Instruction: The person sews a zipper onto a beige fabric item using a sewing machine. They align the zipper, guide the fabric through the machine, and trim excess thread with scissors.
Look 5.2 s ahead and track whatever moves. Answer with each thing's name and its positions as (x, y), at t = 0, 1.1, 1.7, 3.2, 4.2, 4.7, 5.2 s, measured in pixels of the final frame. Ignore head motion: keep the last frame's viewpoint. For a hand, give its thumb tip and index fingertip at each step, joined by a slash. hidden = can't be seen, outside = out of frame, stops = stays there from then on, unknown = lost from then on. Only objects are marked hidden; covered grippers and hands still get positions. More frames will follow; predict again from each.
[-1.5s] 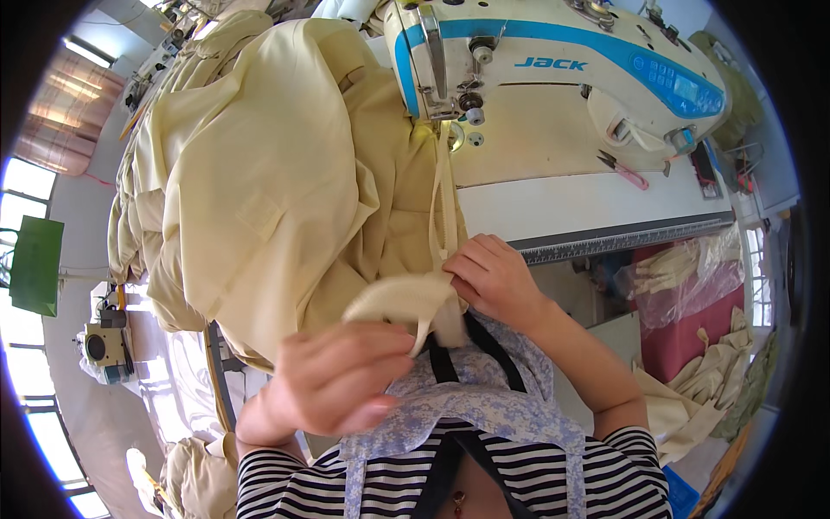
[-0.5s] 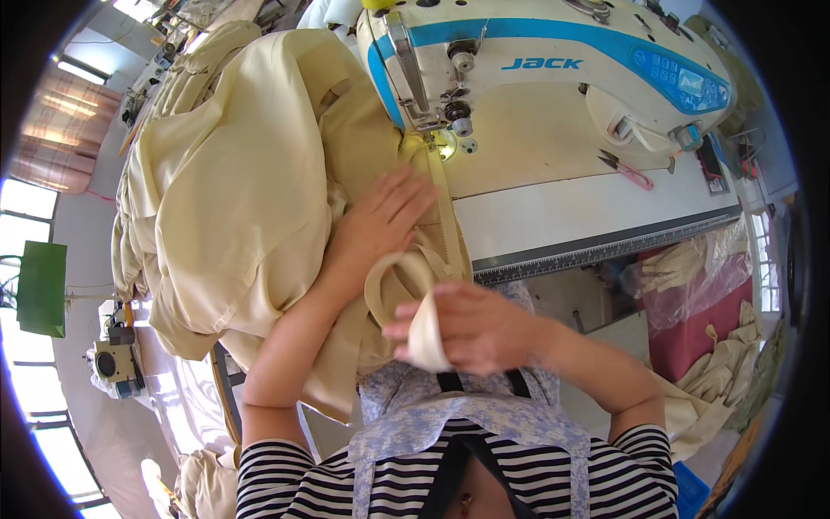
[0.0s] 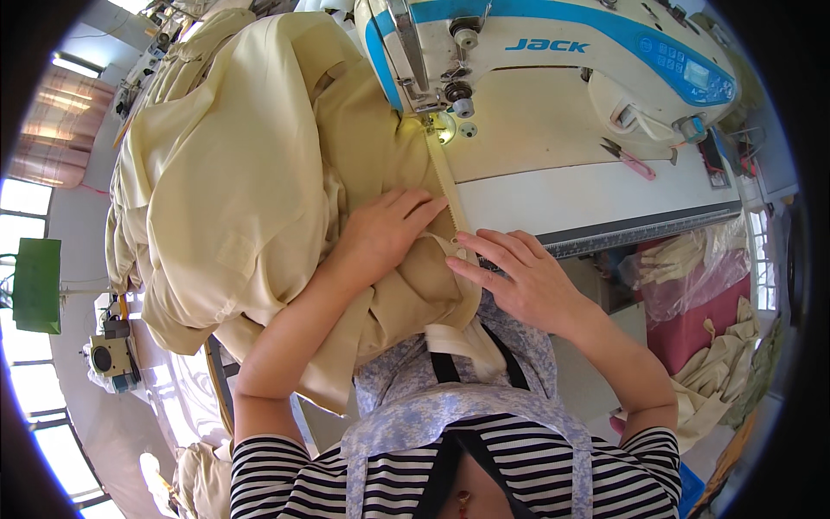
beige padded jacket with lining: (285, 188) (296, 158) (291, 161) (287, 160) (295, 160) stops
long beige zipper: (454, 247) (416, 222) (421, 220) (444, 200) (418, 206) (438, 204) (406, 201)
left hand: (418, 231)/(442, 197) (422, 167)/(433, 153) (425, 188)/(438, 168) (424, 187)/(434, 160) (411, 176)/(418, 151) (427, 188)/(441, 161) (411, 168)/(412, 138)
right hand: (488, 284)/(460, 266) (446, 241)/(436, 230) (452, 244)/(440, 228) (460, 219)/(449, 198) (453, 216)/(438, 195) (459, 219)/(448, 207) (451, 220)/(440, 205)

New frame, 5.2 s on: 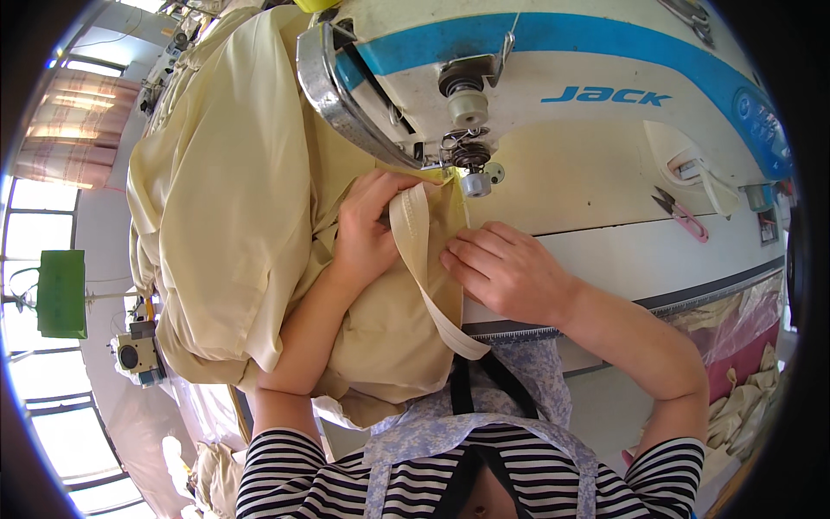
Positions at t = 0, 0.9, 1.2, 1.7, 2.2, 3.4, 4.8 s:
beige padded jacket with lining: (288, 205) (281, 209) (267, 220) (280, 235) (282, 232) (279, 234) (283, 221)
long beige zipper: (418, 257) (452, 261) (458, 263) (491, 256) (477, 230) (477, 276) (438, 271)
left hand: (425, 216)/(426, 181) (436, 231)/(458, 203) (434, 227)/(453, 202) (449, 200)/(441, 186) (445, 179)/(435, 177) (438, 236)/(475, 207) (434, 236)/(447, 206)
right hand: (468, 278)/(457, 260) (471, 277)/(464, 269) (464, 267)/(468, 243) (472, 217)/(474, 187) (473, 252)/(465, 215) (509, 312)/(501, 304) (470, 331)/(457, 317)

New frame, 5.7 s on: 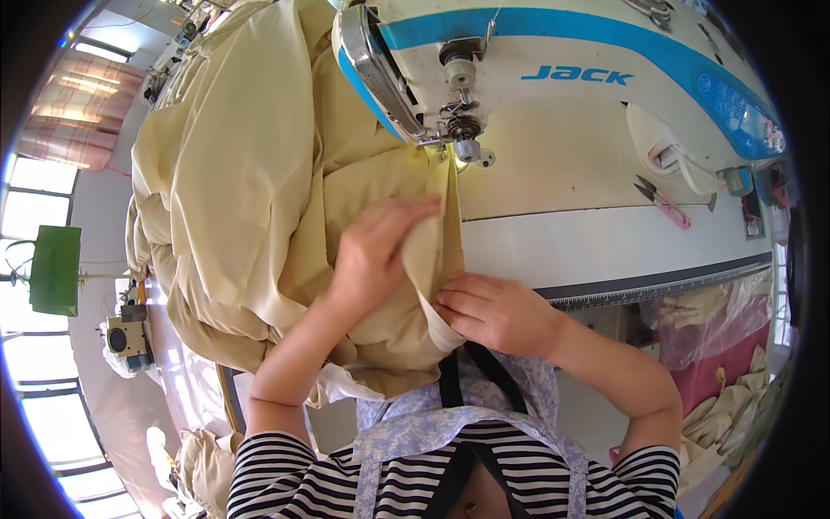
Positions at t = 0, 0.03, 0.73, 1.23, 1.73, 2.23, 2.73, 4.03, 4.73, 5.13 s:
beige padded jacket with lining: (292, 195) (293, 196) (293, 199) (285, 224) (285, 205) (276, 211) (292, 210) (295, 207) (275, 206) (289, 206)
long beige zipper: (421, 259) (407, 255) (443, 254) (449, 266) (449, 282) (464, 304) (449, 265) (447, 270) (454, 237) (404, 253)
left hand: (422, 236)/(437, 211) (417, 229)/(427, 201) (439, 227)/(446, 214) (347, 167)/(340, 134) (277, 179)/(269, 157) (426, 263)/(458, 233) (428, 255)/(448, 232) (437, 245)/(450, 232) (437, 207)/(452, 186) (417, 221)/(424, 193)
right hand: (461, 322)/(443, 310) (461, 321)/(443, 310) (463, 307)/(445, 294) (444, 337)/(398, 317) (417, 377)/(410, 364) (440, 404)/(409, 378) (468, 320)/(453, 307) (465, 326)/(458, 321) (468, 286)/(462, 279) (464, 327)/(453, 315)

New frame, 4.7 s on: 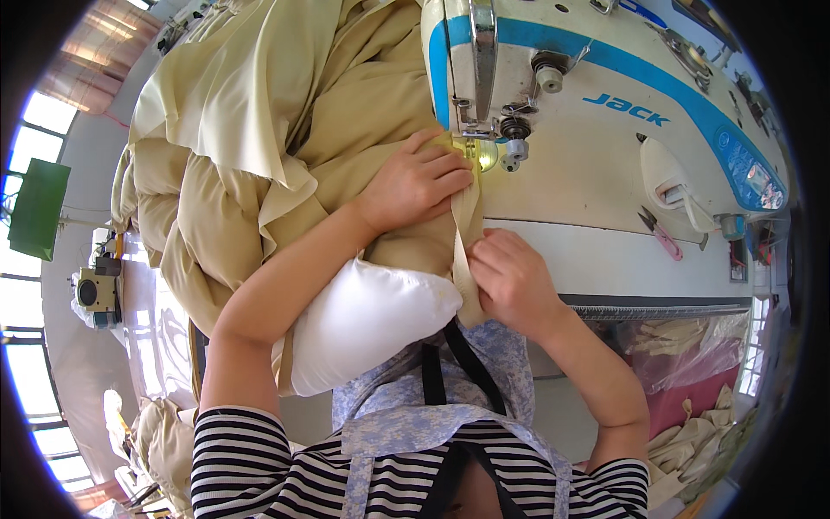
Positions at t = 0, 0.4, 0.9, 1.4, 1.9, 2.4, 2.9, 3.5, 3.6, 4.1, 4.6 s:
beige padded jacket with lining: (292, 169) (311, 170) (317, 162) (298, 164) (273, 185) (258, 190) (254, 198) (293, 210) (303, 205) (295, 199) (286, 207)
long beige zipper: (463, 234) (419, 240) (460, 250) (459, 233) (472, 194) (473, 204) stops
left hand: (454, 201)/(474, 184) (438, 210)/(451, 184) (456, 225)/(467, 215) (457, 182)/(477, 167) (351, 315)/(327, 307) (378, 83)/(366, 58) (193, 403)/(207, 408) (241, 230)/(209, 197) (235, 199)/(223, 170) (180, 159)/(171, 132) (349, 214)/(357, 177)
right hand: (473, 282)/(470, 274) (463, 322)/(456, 309) (466, 316)/(464, 304) (463, 254)/(463, 242) (416, 321)/(421, 279) (463, 385)/(459, 368) (457, 357)/(453, 347) (476, 365)/(454, 353) (462, 366)/(440, 353) (395, 382)/(389, 376) (439, 367)/(432, 373)

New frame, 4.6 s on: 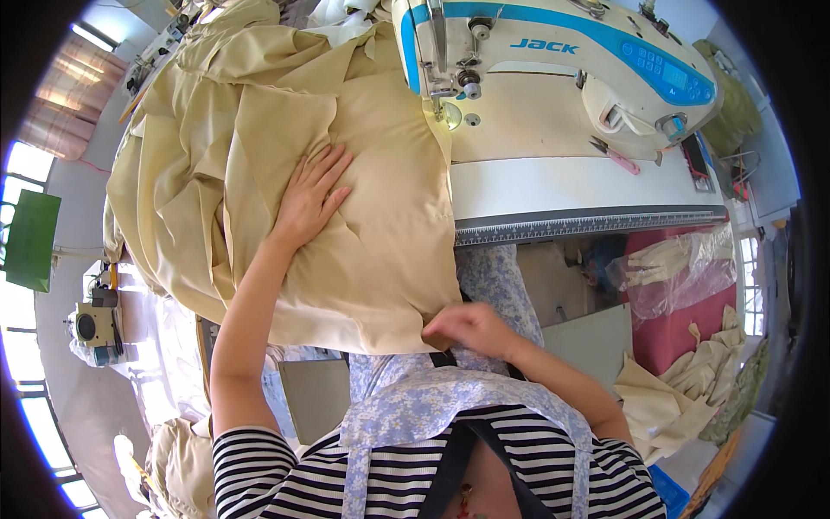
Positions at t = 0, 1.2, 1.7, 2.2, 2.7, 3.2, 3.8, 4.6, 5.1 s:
beige padded jacket with lining: (285, 188) (285, 174) (310, 149) (314, 152) (318, 143) (316, 144) (297, 157) (307, 151) (313, 145)
long beige zipper: (442, 140) (440, 225) (431, 178) (457, 192) (438, 182) (444, 182) (442, 181) (443, 175) (437, 168)
left hand: (341, 190)/(344, 157) (431, 182)/(453, 152) (409, 140)/(420, 118) (432, 180)/(450, 154) (417, 135)/(420, 120) (432, 163)/(441, 146) (426, 154)/(438, 138) (443, 181)/(445, 169) (441, 170)/(442, 157)
right hand: (446, 317)/(440, 327) (486, 278)/(474, 247) (446, 218)/(438, 206) (461, 241)/(452, 230) (454, 214)/(444, 199) (459, 224)/(452, 217) (458, 210)/(453, 202) (460, 243)/(456, 233) (461, 246)/(450, 235)

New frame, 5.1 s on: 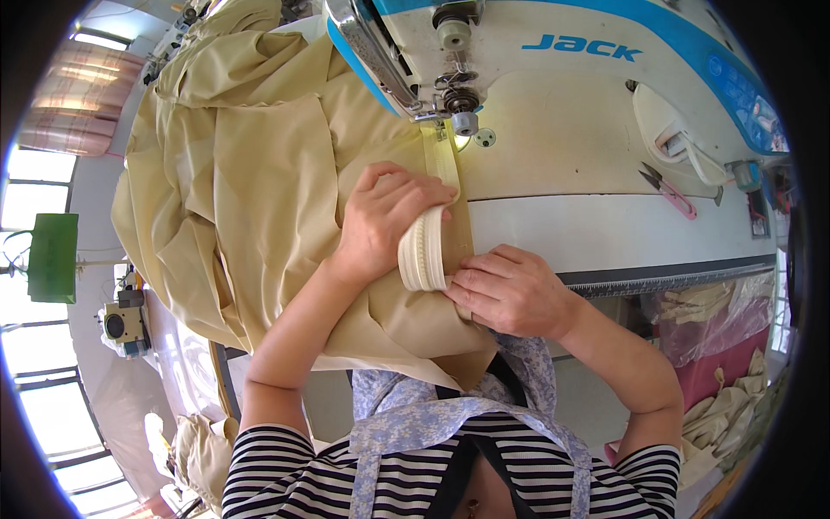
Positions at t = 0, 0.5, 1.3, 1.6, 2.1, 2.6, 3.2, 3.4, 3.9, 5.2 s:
beige padded jacket with lining: (285, 188) (286, 195) (287, 196) (288, 196) (289, 198) (277, 200) (282, 204) (283, 199) (284, 192) (274, 184)
long beige zipper: (425, 227) (434, 219) (396, 227) (443, 203) (449, 213) (441, 205) (446, 185) (447, 181) (447, 184) (445, 158)
left hand: (444, 209)/(444, 193) (450, 207)/(446, 193) (415, 204)/(423, 182) (448, 225)/(454, 208) (445, 229)/(453, 215) (432, 198)/(453, 174) (442, 242)/(452, 223) (439, 239)/(451, 223) (434, 247)/(452, 224) (438, 193)/(446, 171)
right hand: (465, 299)/(451, 287) (463, 288)/(453, 276) (461, 334)/(442, 323) (460, 343)/(443, 331) (461, 346)/(436, 335) (455, 327)/(436, 315) (457, 346)/(441, 335) (468, 313)/(444, 292) (469, 308)/(450, 289) (465, 265)/(453, 254)

